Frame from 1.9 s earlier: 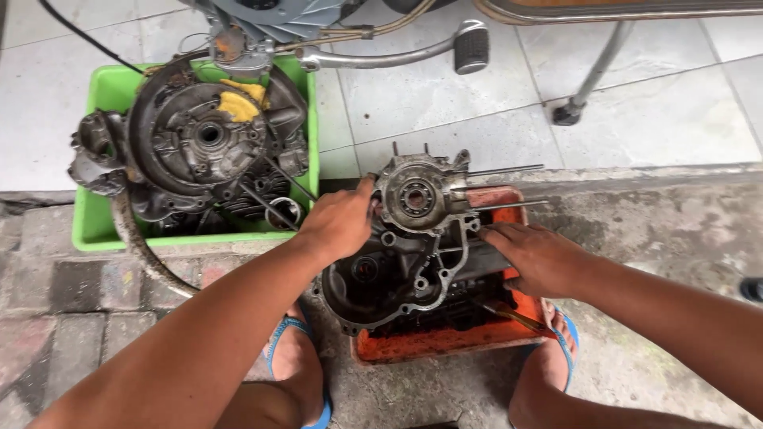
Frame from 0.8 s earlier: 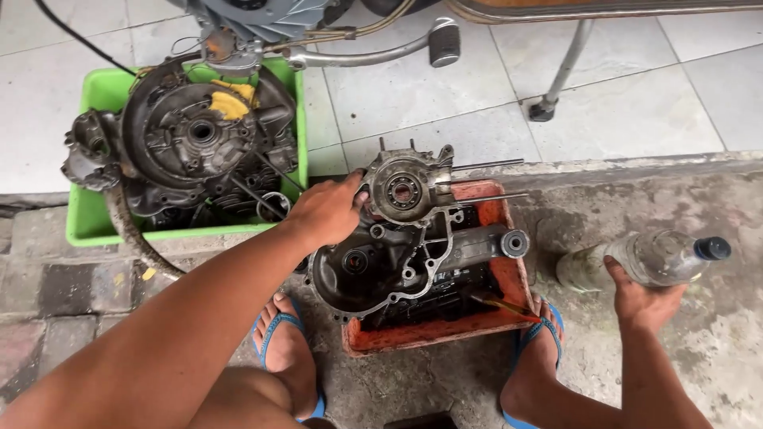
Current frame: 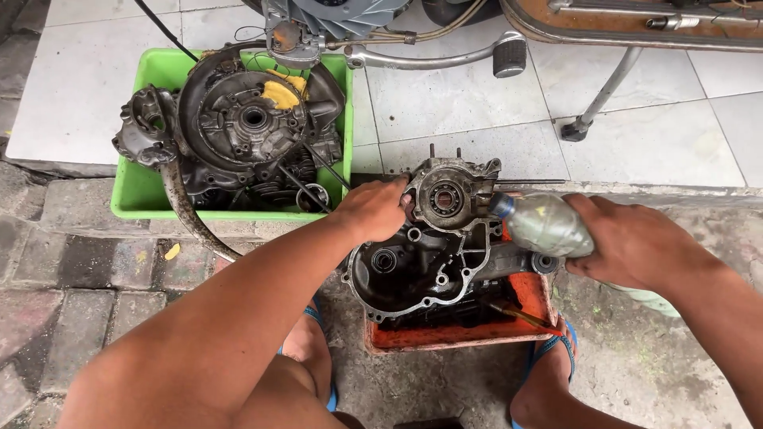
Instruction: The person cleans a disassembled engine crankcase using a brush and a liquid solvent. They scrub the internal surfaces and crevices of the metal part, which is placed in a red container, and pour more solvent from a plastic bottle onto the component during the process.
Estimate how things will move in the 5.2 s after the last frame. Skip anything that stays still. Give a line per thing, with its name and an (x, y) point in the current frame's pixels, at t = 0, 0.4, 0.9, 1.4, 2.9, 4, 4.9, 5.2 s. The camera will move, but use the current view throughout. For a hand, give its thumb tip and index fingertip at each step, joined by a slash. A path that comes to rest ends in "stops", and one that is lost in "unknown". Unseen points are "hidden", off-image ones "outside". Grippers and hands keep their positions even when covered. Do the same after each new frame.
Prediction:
clear plastic bottle with dark cap: (584, 242) (554, 230) (536, 202) (515, 258) (586, 274) (642, 281) (673, 296) (681, 274)
left hand: (387, 212)/(404, 174) (394, 210)/(404, 174) (392, 210)/(404, 174) (397, 206)/(405, 178) (398, 196)/(401, 179) (395, 201)/(400, 173) (402, 188)/(395, 170) (402, 186)/(396, 168)
right hand: (573, 271)/(566, 203) (556, 262)/(552, 202) (538, 234)/(540, 180) (522, 296)/(510, 246) (503, 273)/(489, 246) (606, 285)/(585, 252) (667, 313)/(675, 259) (660, 282)/(713, 263)

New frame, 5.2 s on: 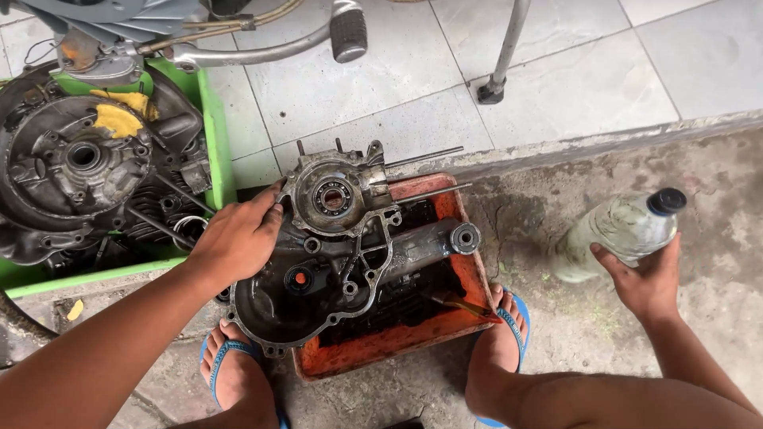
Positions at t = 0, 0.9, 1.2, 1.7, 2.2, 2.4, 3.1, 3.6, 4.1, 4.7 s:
clear plastic bottle with dark cap: (620, 234) (610, 250) stops
orange-handled brush: (466, 305) (466, 305) (466, 305) (453, 297) (449, 296) (466, 298) (309, 297) (297, 294) (292, 308) (288, 311)
left hand: (280, 207)/(280, 181) (287, 206)/(279, 211) (274, 221)/(281, 206) (276, 219)/(278, 200) (275, 223)/(280, 197) (268, 222)/(279, 203) (271, 224)/(281, 226) (280, 220)/(289, 221) (278, 221)/(288, 215) (271, 223)/(283, 211)
right hand: (596, 251)/(648, 221) (638, 343)/(634, 325) (476, 327)/(489, 303) (451, 303)/(453, 288) (438, 292)/(441, 283) (476, 297)/(469, 295) (306, 302)/(309, 290) (291, 293)/(299, 288) (287, 300)/(294, 299) (288, 318)/(279, 309)

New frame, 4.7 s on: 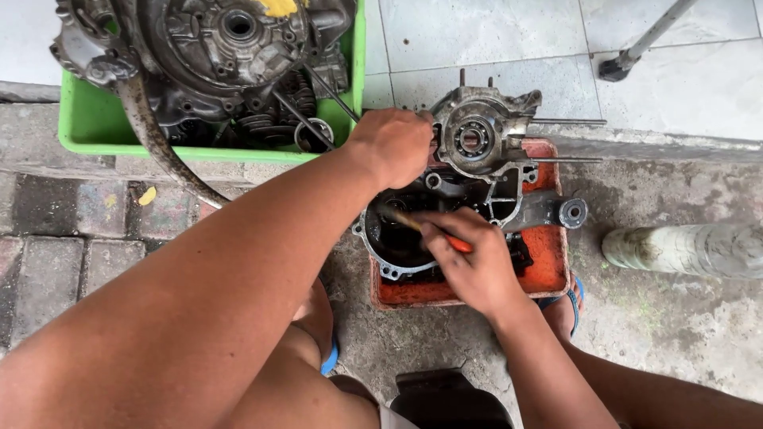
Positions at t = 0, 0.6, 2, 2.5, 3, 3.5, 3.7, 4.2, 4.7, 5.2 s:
orange-handled brush: (427, 229) (432, 243) (417, 231) (422, 215) (420, 221) (413, 236) (413, 235) (424, 222) (442, 223) (434, 211)
left hand: (410, 144)/(413, 138) (416, 144)/(413, 134) (410, 152)/(408, 155) (416, 150)/(408, 158) (412, 148)/(406, 157) (416, 143)/(412, 149) (415, 145)/(413, 150) (419, 144)/(411, 150) (431, 150)/(414, 163) (428, 155)/(405, 166)
right hand: (421, 237)/(410, 228) (427, 243)/(414, 234) (410, 229)/(411, 214) (411, 218)/(414, 194) (419, 230)/(411, 218) (404, 239)/(397, 224) (402, 238)/(397, 226) (414, 224)/(410, 208) (437, 222)/(429, 207) (421, 211)/(425, 194)

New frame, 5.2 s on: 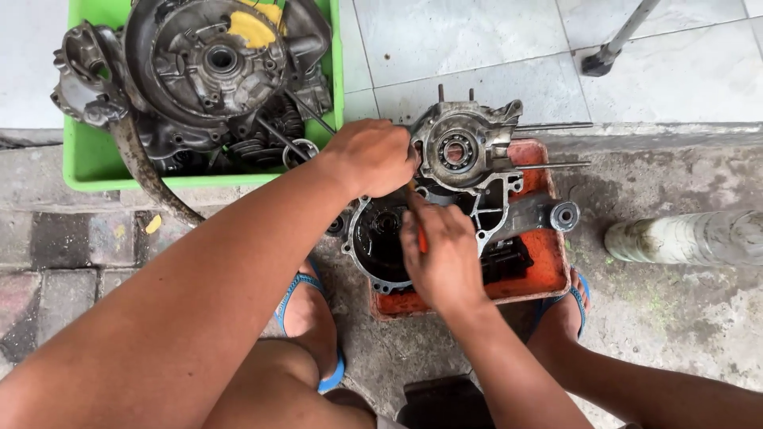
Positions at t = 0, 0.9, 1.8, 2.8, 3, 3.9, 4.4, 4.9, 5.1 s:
orange-handled brush: (417, 217) (411, 231) (402, 237) (405, 219) (399, 222) (414, 219) (406, 223) (397, 233) (408, 225)
left hand: (407, 163)/(388, 175) (400, 162)/(394, 171) (400, 162)/(393, 172) (400, 162)/(393, 162) stops
right hand: (406, 218)/(409, 201) (405, 244)/(400, 227) (394, 244)/(399, 240) (398, 226)/(397, 224) (388, 230)/(386, 229) (413, 221)/(401, 223) (397, 232)/(390, 225) (389, 240)/(384, 239) (396, 234)/(391, 231)

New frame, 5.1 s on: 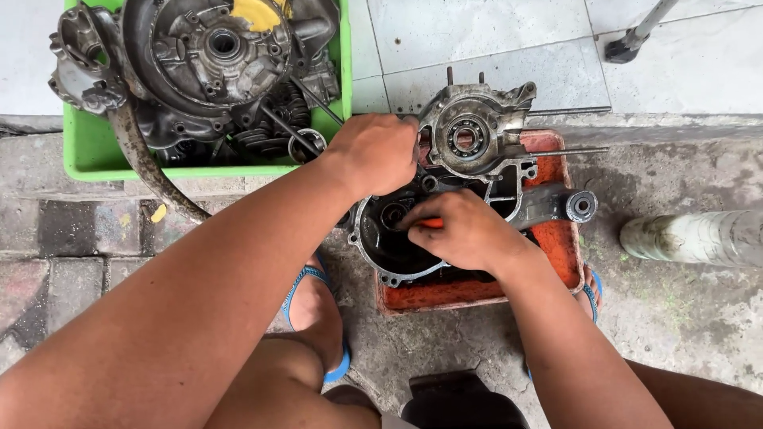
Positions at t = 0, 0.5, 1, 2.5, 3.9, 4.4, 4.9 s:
orange-handled brush: (417, 223) (411, 224) (419, 219) (417, 232) (424, 266) (433, 256) (434, 244)
right hand: (405, 232)/(399, 228) (401, 231)/(396, 224) (406, 230)/(400, 222) (415, 242)/(415, 235) (409, 271)/(396, 264) (422, 264)/(414, 258) (438, 253)/(425, 248)

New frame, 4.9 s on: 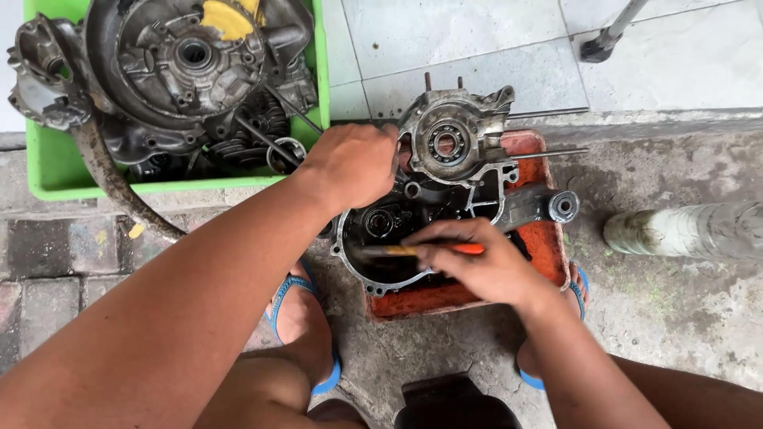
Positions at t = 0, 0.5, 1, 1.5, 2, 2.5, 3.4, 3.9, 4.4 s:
orange-handled brush: (417, 250) (415, 248) (418, 245) (410, 244) (410, 236) (451, 253) (471, 249) (454, 230) (431, 219)
right hand: (421, 259)/(408, 254) (406, 258)/(398, 250) (405, 251)/(401, 246) (396, 255)/(392, 248) (397, 254)/(394, 244) (448, 262)/(445, 259) (462, 261)/(459, 248) (451, 244)/(442, 228) (427, 238)/(421, 230)

